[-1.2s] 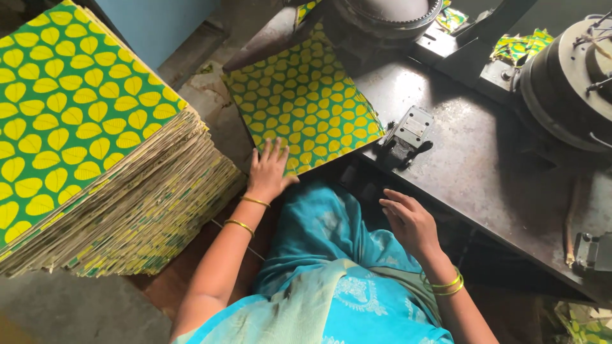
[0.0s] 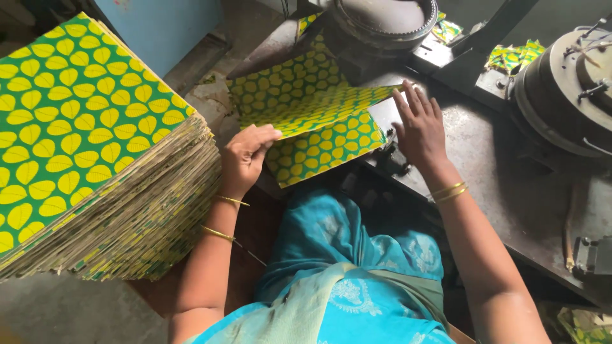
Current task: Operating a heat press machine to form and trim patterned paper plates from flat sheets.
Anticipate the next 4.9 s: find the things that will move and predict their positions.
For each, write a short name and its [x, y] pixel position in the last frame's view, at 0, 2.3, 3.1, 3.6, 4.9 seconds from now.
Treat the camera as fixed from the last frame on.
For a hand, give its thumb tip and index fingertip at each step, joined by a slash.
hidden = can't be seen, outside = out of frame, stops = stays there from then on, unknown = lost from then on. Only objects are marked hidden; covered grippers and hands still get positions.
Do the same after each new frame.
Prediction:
leaf-patterned paper sheet (plate blank): [327, 108] [358, 12] [366, 22] stops
black valve lever: [405, 169] [405, 169] [381, 162] [366, 157] [368, 156]
left hand: [272, 138]/[277, 133] [237, 201]/[217, 214] [236, 193]/[217, 207] [251, 195]/[221, 203] [273, 203]/[262, 204]
right hand: [394, 126]/[396, 92] [400, 51]/[404, 49] [372, 158]/[363, 147] [366, 168]/[355, 157] [366, 168]/[357, 154]

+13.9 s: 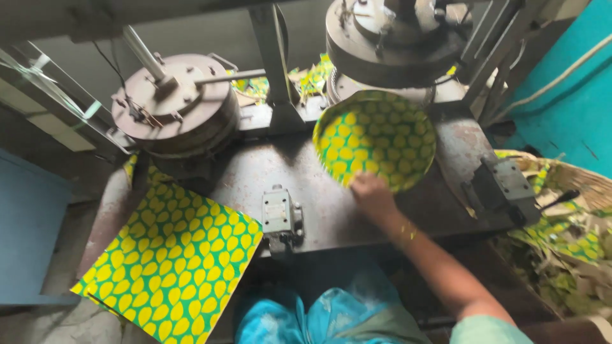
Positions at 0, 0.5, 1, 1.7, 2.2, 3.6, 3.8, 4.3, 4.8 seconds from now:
round leaf-patterned paper plate: [374, 141] [370, 202] [384, 245] outside outside hidden hidden hidden hidden
leaf-patterned paper sheet (plate blank): [172, 258] [172, 258] [172, 258] [172, 258] [172, 258] [172, 258] [172, 258] [174, 294] [296, 277]
right hand: [353, 190]/[353, 187] [349, 253]/[340, 233] [402, 291]/[389, 277] [484, 320]/[504, 305] outside/[453, 337] outside/[395, 330] outside/[366, 341] outside/[339, 340] [397, 294]/[383, 284]

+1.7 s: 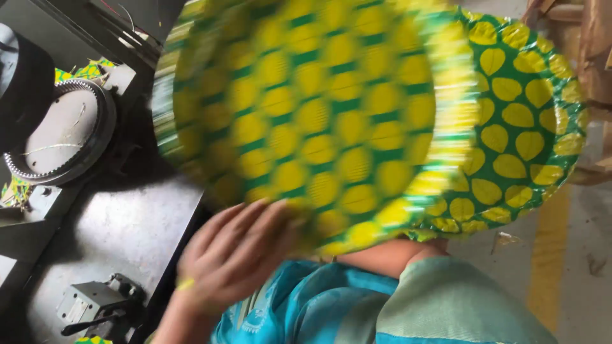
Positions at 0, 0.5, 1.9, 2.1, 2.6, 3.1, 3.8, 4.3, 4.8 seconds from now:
round leaf-patterned paper plate: [320, 119] [508, 132] hidden hidden hidden hidden hidden hidden hidden
leaf-patterned paper sheet (plate blank): outside outside outside outside outside outside [93, 168] [58, 184] [37, 193]
left hand: [280, 233]/[296, 219] [424, 232]/[448, 196] outside outside outside outside outside outside outside
right hand: [258, 225]/[248, 211] [279, 257]/[266, 249] [250, 288]/[237, 286] [241, 313]/[227, 315] [212, 336]/outside [146, 303]/[129, 310] [161, 161]/[148, 151] [143, 178]/[123, 176] [145, 179]/[126, 176]

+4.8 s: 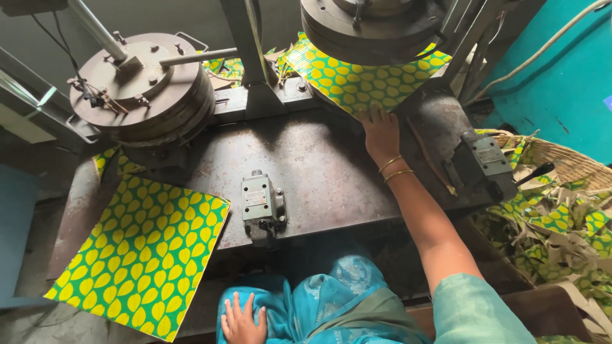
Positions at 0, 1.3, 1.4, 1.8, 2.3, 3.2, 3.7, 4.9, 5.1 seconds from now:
leaf-patterned paper sheet (plate blank): [366, 76] [367, 109] stops
black valve lever: [536, 173] [533, 189] [532, 189] [532, 190] [533, 191] [535, 189] [535, 190] hidden hidden
left hand: [263, 307]/[250, 296] [263, 315]/[255, 300] [262, 315]/[255, 300] [262, 315]/[255, 301] [264, 314]/[256, 301] [265, 315]/[257, 301] [265, 314]/[257, 301] [217, 342]/[207, 340] [216, 341]/[207, 339]
right hand: [370, 126]/[362, 110] [537, 174]/[552, 183] [536, 173]/[553, 183] [537, 172]/[554, 186] [539, 172]/[557, 185] [541, 169]/[557, 183] [541, 170]/[558, 184] [338, 201]/[330, 187] [247, 229]/[240, 223]

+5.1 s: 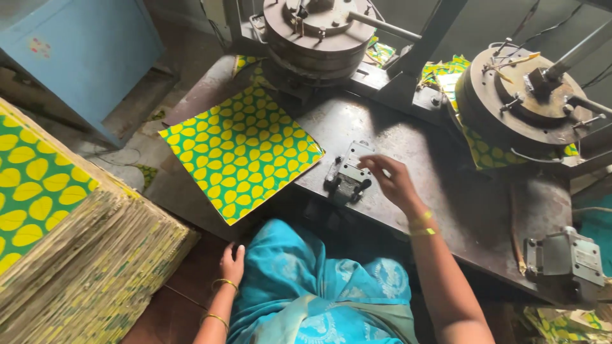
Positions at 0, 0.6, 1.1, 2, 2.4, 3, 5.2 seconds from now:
black valve lever: [362, 188] [345, 190] [369, 172] [381, 155] [383, 160] [385, 159] [387, 183]
left hand: [242, 245]/[233, 240] [223, 245]/[222, 241] [235, 250]/[228, 242] [205, 257]/[181, 277] [205, 260]/[180, 279] [206, 258]/[184, 278] [203, 246]/[181, 264]
right hand: [369, 168]/[364, 161] [336, 194]/[331, 189] [364, 160]/[357, 162] [379, 141]/[380, 143] [381, 144]/[382, 146] [383, 144]/[383, 147] [346, 85]/[343, 86]

